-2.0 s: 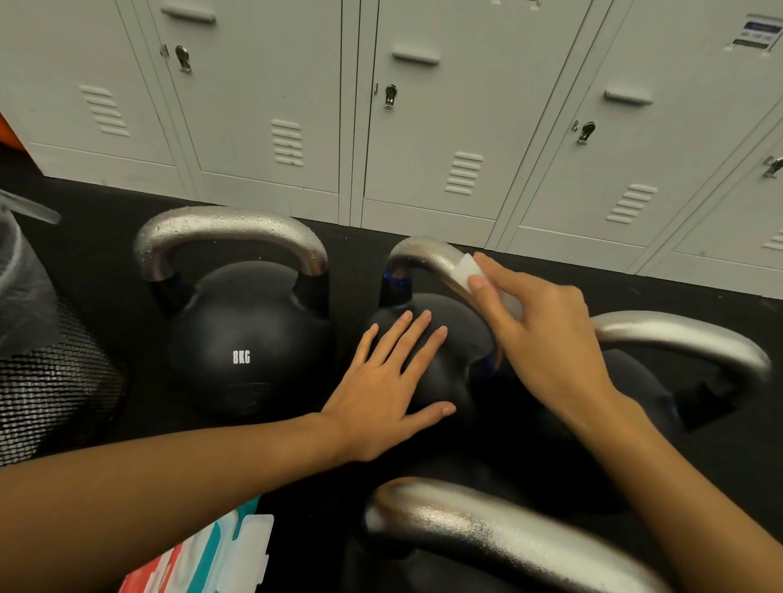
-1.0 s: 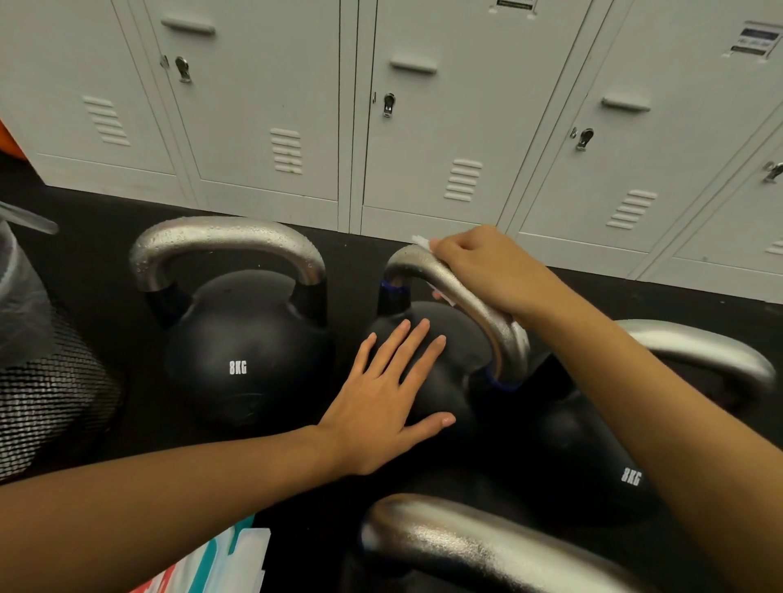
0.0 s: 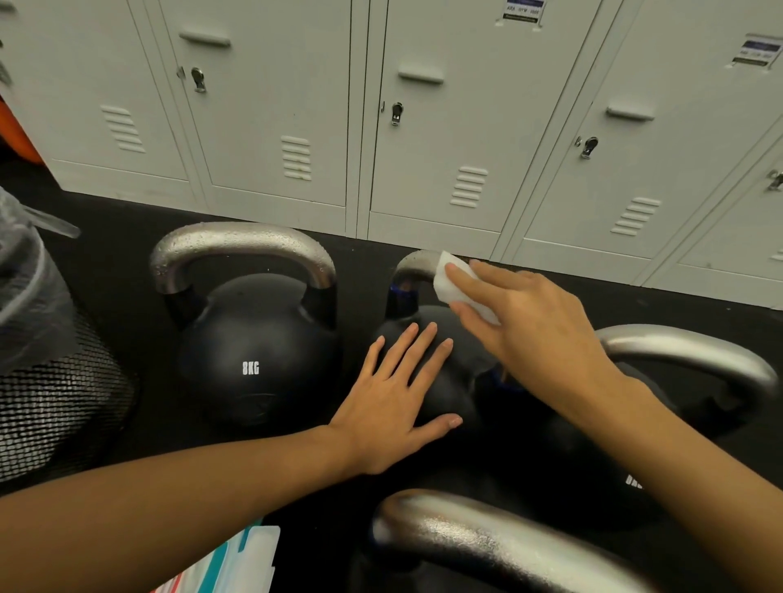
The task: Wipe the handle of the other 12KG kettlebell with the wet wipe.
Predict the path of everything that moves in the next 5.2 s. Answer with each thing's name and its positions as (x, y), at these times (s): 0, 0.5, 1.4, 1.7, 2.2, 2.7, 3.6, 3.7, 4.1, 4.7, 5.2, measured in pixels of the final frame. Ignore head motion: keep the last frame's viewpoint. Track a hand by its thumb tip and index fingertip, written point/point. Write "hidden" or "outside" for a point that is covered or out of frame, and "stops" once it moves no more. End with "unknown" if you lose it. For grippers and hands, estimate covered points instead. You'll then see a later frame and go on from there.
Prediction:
white wet wipe: (458, 284) (434, 269) (441, 287) (448, 256) (486, 290) (432, 257) (391, 275) (421, 252) (392, 296) (392, 282) (467, 274)
left hand: (456, 414)/(446, 337) (454, 412)/(445, 337) (454, 414)/(444, 340) (453, 410)/(447, 337) (462, 251)/(462, 245) (472, 288)/(483, 262) (406, 252)/(430, 262) (426, 241)/(448, 255) (390, 271)/(403, 282) (407, 257)/(430, 271) (469, 254)/(479, 279)
right hand: (461, 312)/(455, 272) (427, 273)/(422, 235) (457, 256)/(450, 310) (451, 256)/(443, 285) (453, 297)/(484, 232) (508, 270)/(471, 289) (504, 280)/(474, 303) (504, 279)/(474, 300) (505, 280)/(472, 303) (504, 282)/(474, 306) (503, 282)/(471, 299)

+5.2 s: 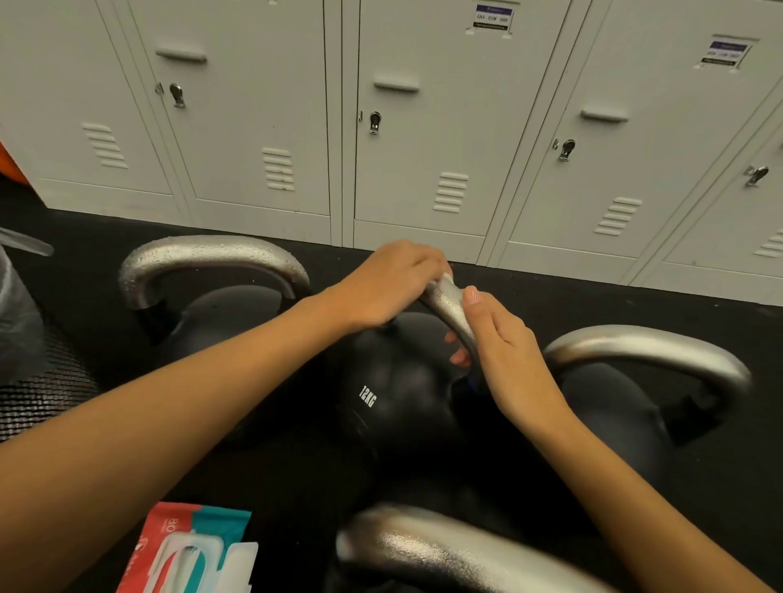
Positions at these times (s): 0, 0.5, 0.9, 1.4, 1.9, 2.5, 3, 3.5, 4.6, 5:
white wet wipe: (438, 280) (369, 291) (394, 257) (424, 264) (426, 262) (449, 279) (488, 327) (394, 261) (368, 315) (369, 292)
left hand: (439, 260)/(451, 284) (374, 272)/(403, 286) (380, 251)/(410, 257) (409, 251)/(429, 253) (420, 242)/(431, 267) (448, 254)/(442, 284) (465, 286)/(481, 254) (417, 379)/(402, 332) (409, 390)/(403, 338) (409, 394)/(406, 338)
right hand: (472, 287)/(441, 305) (476, 289)/(446, 308) (476, 290)/(447, 307) (471, 290)/(442, 304) (473, 288)/(445, 306) (485, 278)/(450, 298) (498, 292)/(491, 273) (397, 260)/(393, 268) (352, 317)/(367, 309) (371, 285)/(357, 289)

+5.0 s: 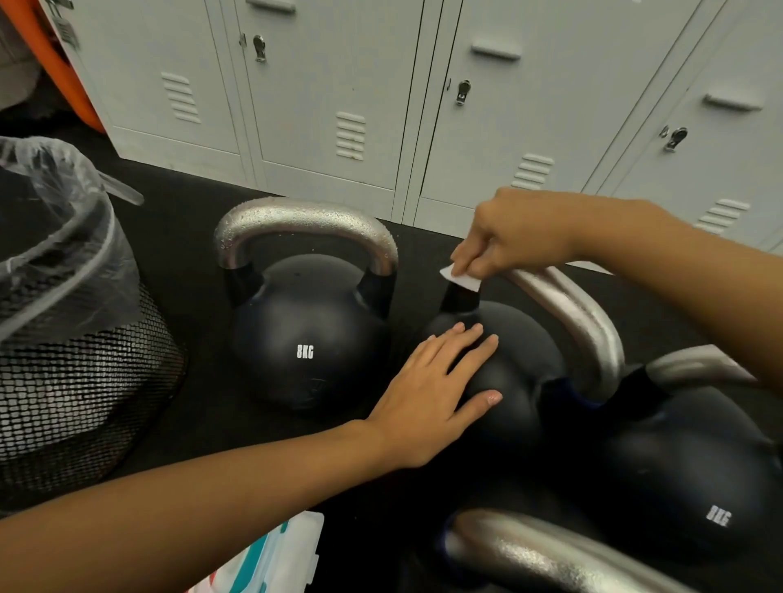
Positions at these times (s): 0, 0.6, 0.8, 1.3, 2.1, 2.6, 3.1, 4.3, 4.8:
white wet wipe: (462, 276) (469, 268) (488, 275) (506, 263) (509, 267) (531, 271) (519, 276) (588, 304) (503, 278)
right hand: (467, 269)/(448, 272) (458, 252)/(455, 261) (476, 236)/(479, 256) (500, 287)/(495, 273) (517, 301)/(501, 259) (532, 337)/(521, 310) (526, 340)/(560, 344) (596, 321)/(581, 277) (499, 235)/(495, 251)

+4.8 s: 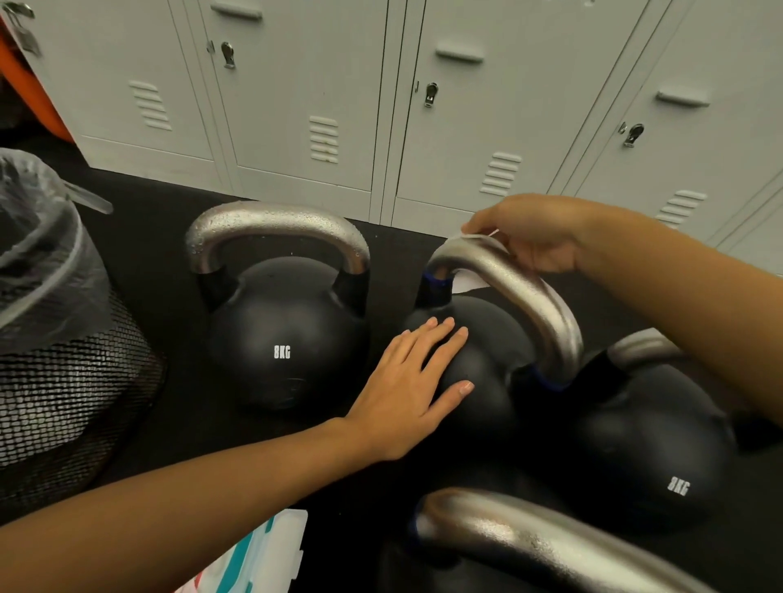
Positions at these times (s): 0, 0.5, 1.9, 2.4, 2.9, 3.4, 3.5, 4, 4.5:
white wet wipe: (470, 271) (463, 277) (433, 287) (441, 276) (440, 274) (435, 279) stops
left hand: (468, 380)/(462, 324) (467, 379)/(462, 325) (448, 351)/(454, 322) (439, 278)/(433, 259) (433, 285)/(431, 252) (406, 304)/(422, 265) (410, 299)/(423, 262) (402, 308)/(414, 276) (412, 304)/(421, 286)
right hand: (464, 231)/(461, 246) (440, 237)/(450, 257) (442, 289)/(443, 293) (443, 290)/(422, 264) (431, 325)/(427, 287) (428, 321)/(407, 291) (421, 322)/(421, 279) (402, 311)/(450, 271) (411, 297)/(427, 280)

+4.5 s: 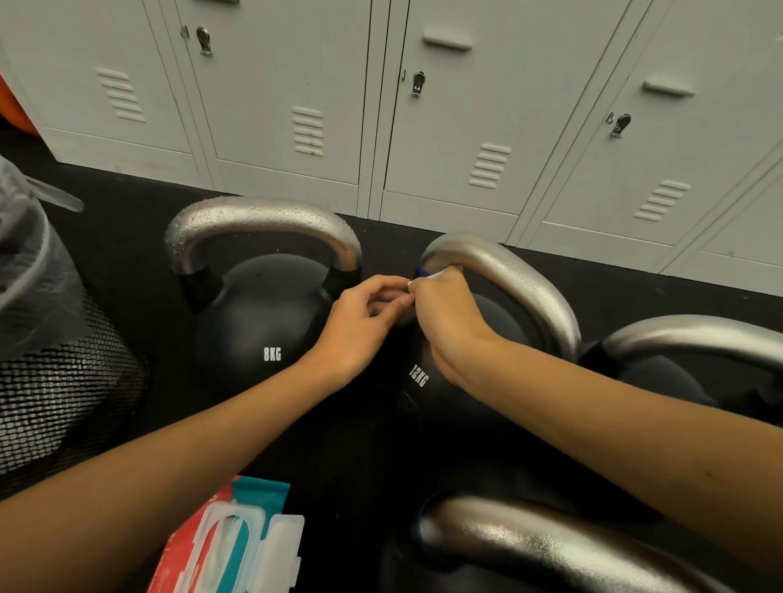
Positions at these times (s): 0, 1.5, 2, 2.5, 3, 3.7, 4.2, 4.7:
white wet wipe: (433, 276) (446, 249) (427, 268) (431, 258) (464, 248) (444, 278) (488, 289) (547, 344)
left hand: (406, 300)/(415, 282) (449, 269)/(435, 225) (441, 283)/(434, 259) (435, 273)/(440, 247) (470, 264)/(468, 196) (451, 349)/(425, 294) (454, 348)/(438, 302) (485, 357)/(479, 311)
right hand: (406, 293)/(421, 276) (437, 225)/(440, 180) (460, 204)/(463, 176) (469, 231)/(456, 228) (481, 235)/(482, 198) (432, 259)/(437, 272) (491, 227)/(490, 260) (596, 308)/(537, 330)

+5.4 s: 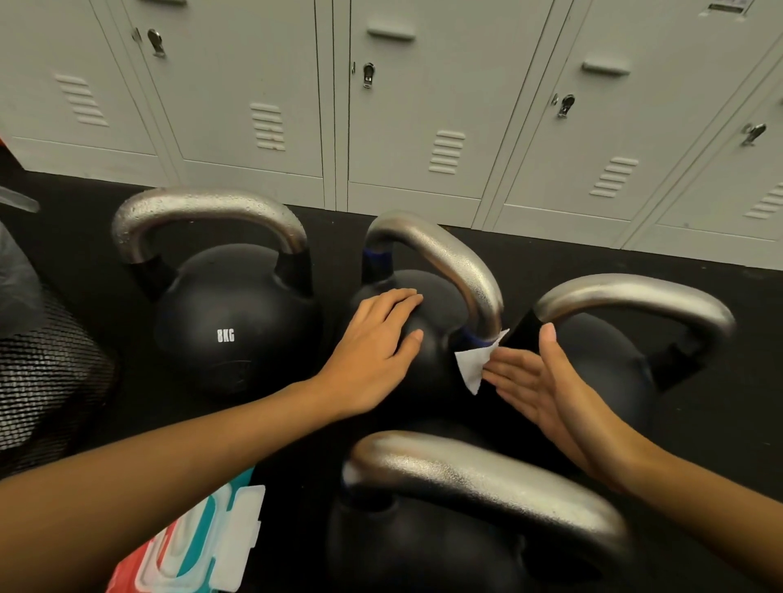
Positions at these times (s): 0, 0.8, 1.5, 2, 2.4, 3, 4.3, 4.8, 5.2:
white wet wipe: (476, 363) (454, 320) (494, 341) (496, 340) (452, 316) (470, 263) (411, 228) (410, 227) hidden
left hand: (421, 326)/(422, 286) (415, 332)/(421, 289) (414, 332)/(420, 289) (414, 334)/(420, 289) (415, 335)/(420, 290) (416, 339)/(421, 291) (427, 379)/(420, 295) (381, 280)/(384, 264) (443, 216)/(453, 219)
right hand: (539, 331)/(480, 346) (499, 244)/(433, 300) (499, 351)/(493, 315) (515, 318)/(462, 331) (503, 256)/(438, 308) (464, 273)/(460, 231) (422, 260)/(398, 240) (400, 253)/(401, 146) (475, 244)/(467, 209)

